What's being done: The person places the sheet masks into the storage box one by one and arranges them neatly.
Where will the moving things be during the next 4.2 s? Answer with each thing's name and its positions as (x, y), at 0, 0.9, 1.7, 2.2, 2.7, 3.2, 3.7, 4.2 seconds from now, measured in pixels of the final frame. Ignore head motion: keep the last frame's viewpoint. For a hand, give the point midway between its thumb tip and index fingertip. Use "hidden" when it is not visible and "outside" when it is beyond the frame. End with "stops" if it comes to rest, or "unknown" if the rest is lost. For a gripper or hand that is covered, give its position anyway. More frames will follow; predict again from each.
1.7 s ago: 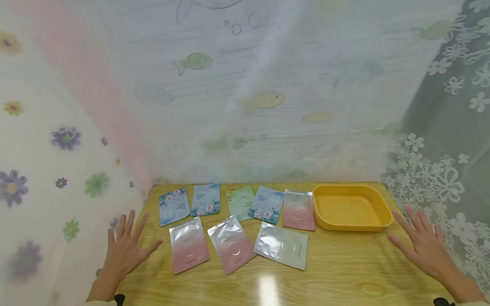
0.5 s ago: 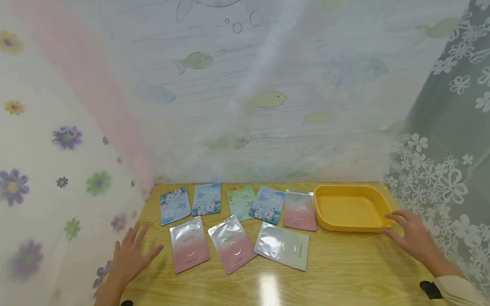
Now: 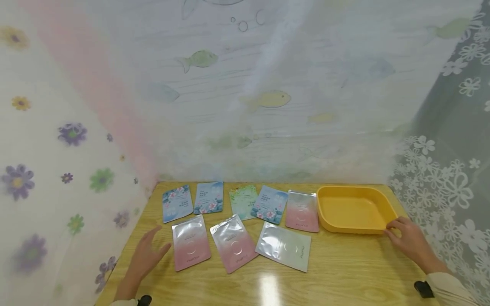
pink and silver sheet mask packet: (191, 243) (191, 243) (196, 247) (199, 249) (201, 255) (203, 256) (209, 236) (223, 224)
left hand: (165, 233) (176, 222) (176, 233) (178, 238) (181, 245) (183, 246) (186, 232) (199, 224)

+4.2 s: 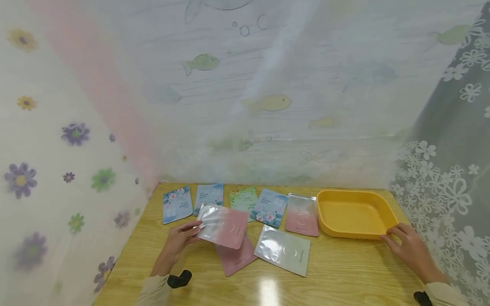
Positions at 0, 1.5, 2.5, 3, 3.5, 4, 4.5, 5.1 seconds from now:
pink and silver sheet mask packet: (222, 226) (269, 204) (302, 201) (315, 199) (329, 200) (341, 203) (343, 213) (350, 214)
left hand: (199, 225) (244, 204) (280, 201) (293, 200) (308, 201) (322, 203) (329, 208) (330, 218)

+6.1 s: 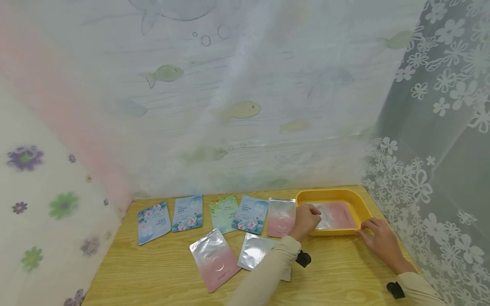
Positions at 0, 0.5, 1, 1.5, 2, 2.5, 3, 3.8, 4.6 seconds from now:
left hand: (317, 217) (312, 217) (294, 221) (276, 222) (256, 226) (239, 229) (221, 230) (193, 235) (199, 244)

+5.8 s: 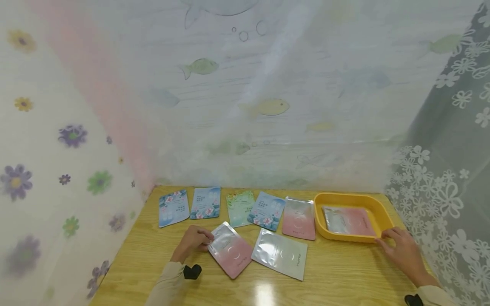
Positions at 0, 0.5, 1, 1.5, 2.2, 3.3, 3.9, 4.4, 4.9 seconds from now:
pink and silver sheet mask packet: (230, 250) (228, 255) (227, 251) (226, 237) (241, 225) (273, 212) (290, 205) (302, 204) (312, 206)
left hand: (210, 239) (210, 247) (207, 244) (205, 235) (219, 225) (250, 213) (268, 206) (281, 206) (292, 207)

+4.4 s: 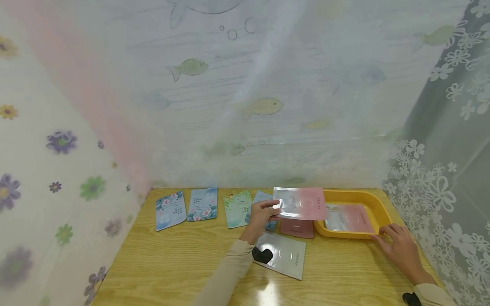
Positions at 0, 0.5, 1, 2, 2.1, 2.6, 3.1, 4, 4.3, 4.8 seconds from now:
pink and silver sheet mask packet: (299, 203) (309, 205) (326, 203) (345, 212) (346, 213) (349, 215) stops
left hand: (278, 205) (289, 206) (305, 205) (328, 211) (330, 213) (333, 218) (329, 213) (291, 215) (273, 221) (252, 230)

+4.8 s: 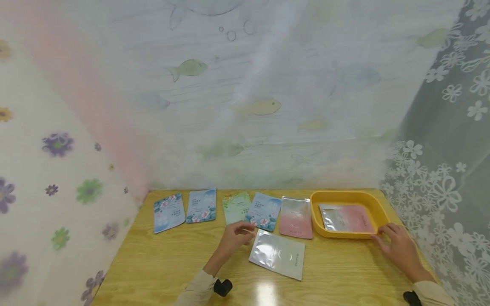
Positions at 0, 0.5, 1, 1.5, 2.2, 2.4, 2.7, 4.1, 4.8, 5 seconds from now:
pale green and silver sheet mask packet: (277, 254) (277, 254) (278, 254) (282, 260) (283, 261) (286, 262) (286, 261) (283, 246) (304, 220) (309, 214)
left hand: (252, 231) (251, 247) (253, 254) (257, 258) (261, 261) (263, 263) (264, 262) (261, 247) (277, 224) (282, 217)

